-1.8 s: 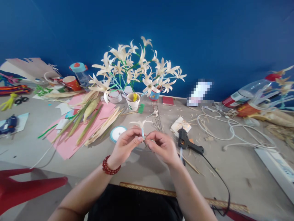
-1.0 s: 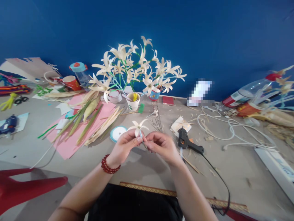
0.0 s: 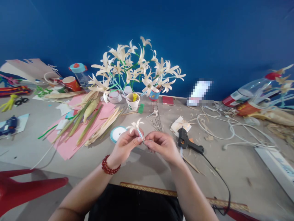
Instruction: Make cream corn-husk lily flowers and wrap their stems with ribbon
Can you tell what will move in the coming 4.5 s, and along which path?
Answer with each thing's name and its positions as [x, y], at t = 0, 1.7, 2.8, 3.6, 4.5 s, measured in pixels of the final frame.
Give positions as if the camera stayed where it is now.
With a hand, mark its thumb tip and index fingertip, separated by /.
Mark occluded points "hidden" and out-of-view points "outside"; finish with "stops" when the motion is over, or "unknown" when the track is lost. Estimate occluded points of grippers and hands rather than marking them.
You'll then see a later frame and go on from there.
cream corn-husk lily with stem: [137, 128] hidden [131, 148] [130, 154] [122, 152]
black hot glue gun: [187, 142] [187, 142] [222, 133] [184, 163] [172, 164]
light blue satin ribbon: hidden hidden [149, 160] [147, 162] [146, 171]
right hand: [144, 142]/[146, 144] [195, 151]/[192, 138] [224, 136]/[209, 138] [176, 172]/[168, 165] [165, 175]/[154, 173]

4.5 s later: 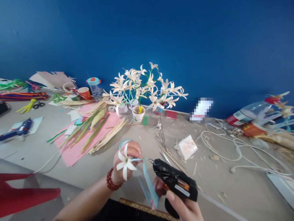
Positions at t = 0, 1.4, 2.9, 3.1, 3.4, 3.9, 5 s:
cream corn-husk lily with stem: [128, 162] [126, 161] hidden [125, 159] [125, 158] [127, 157] [134, 167]
black hot glue gun: [175, 180] [170, 182] [169, 181] [171, 181] [179, 180] [223, 178] [195, 161]
light blue satin ribbon: [150, 184] [151, 184] [148, 182] [150, 182] [153, 180] [152, 164] [156, 169]
right hand: [169, 191]/[158, 189] [161, 191]/[154, 183] [159, 188]/[153, 192] [161, 188]/[156, 189] [169, 186]/[161, 185] [202, 171]/[198, 167] [151, 171]/[155, 172]

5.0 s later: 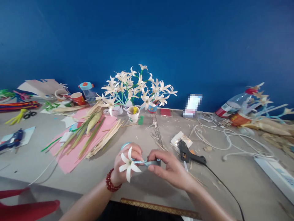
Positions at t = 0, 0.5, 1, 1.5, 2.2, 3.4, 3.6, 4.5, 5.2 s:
cream corn-husk lily with stem: [131, 164] [132, 159] [134, 157] [136, 149] [134, 147] [139, 150] [139, 149] [139, 143] [140, 142]
light blue satin ribbon: [152, 163] [145, 164] [146, 165] [147, 166] [146, 172] [148, 175] [149, 173] [149, 169] [149, 173]
left hand: [142, 163]/[142, 161] [140, 158]/[142, 158] [144, 161]/[145, 161] [145, 162]/[145, 163] [142, 162]/[140, 162] [146, 162]/[144, 162] [146, 161]/[145, 160] [146, 155]/[143, 155] [146, 153]/[143, 153]
right hand: [147, 166]/[151, 167] [151, 164]/[150, 165] [154, 164]/[151, 168] [150, 162]/[152, 163] [145, 162]/[149, 162] [145, 163]/[149, 164] [146, 161]/[150, 161] [146, 155]/[151, 155] [148, 154]/[150, 158]

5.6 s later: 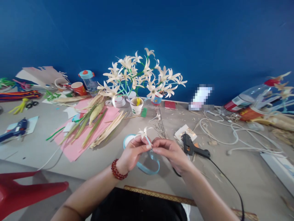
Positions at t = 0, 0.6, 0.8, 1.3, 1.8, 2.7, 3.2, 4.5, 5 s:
cream corn-husk lily with stem: [145, 135] [147, 137] [147, 138] [148, 138] [151, 136] [162, 126] [162, 127] [156, 130] [152, 131]
light blue satin ribbon: [153, 171] [156, 167] [157, 168] [155, 166] [155, 163] [158, 150] [158, 148] [153, 149] [147, 148]
left hand: [151, 146]/[148, 145] [153, 149]/[149, 147] [153, 150]/[150, 149] [154, 151]/[151, 150] [152, 146]/[154, 143] [148, 133]/[145, 132] [145, 134]/[145, 133] [152, 144]/[156, 140] [151, 146]/[151, 147]
right hand: [152, 149]/[154, 151] [154, 152]/[155, 153] [154, 153]/[156, 155] [154, 154]/[157, 155] [156, 151]/[157, 152] [165, 141]/[165, 143] [162, 140]/[163, 142] [157, 143]/[158, 145] [155, 144]/[157, 147]

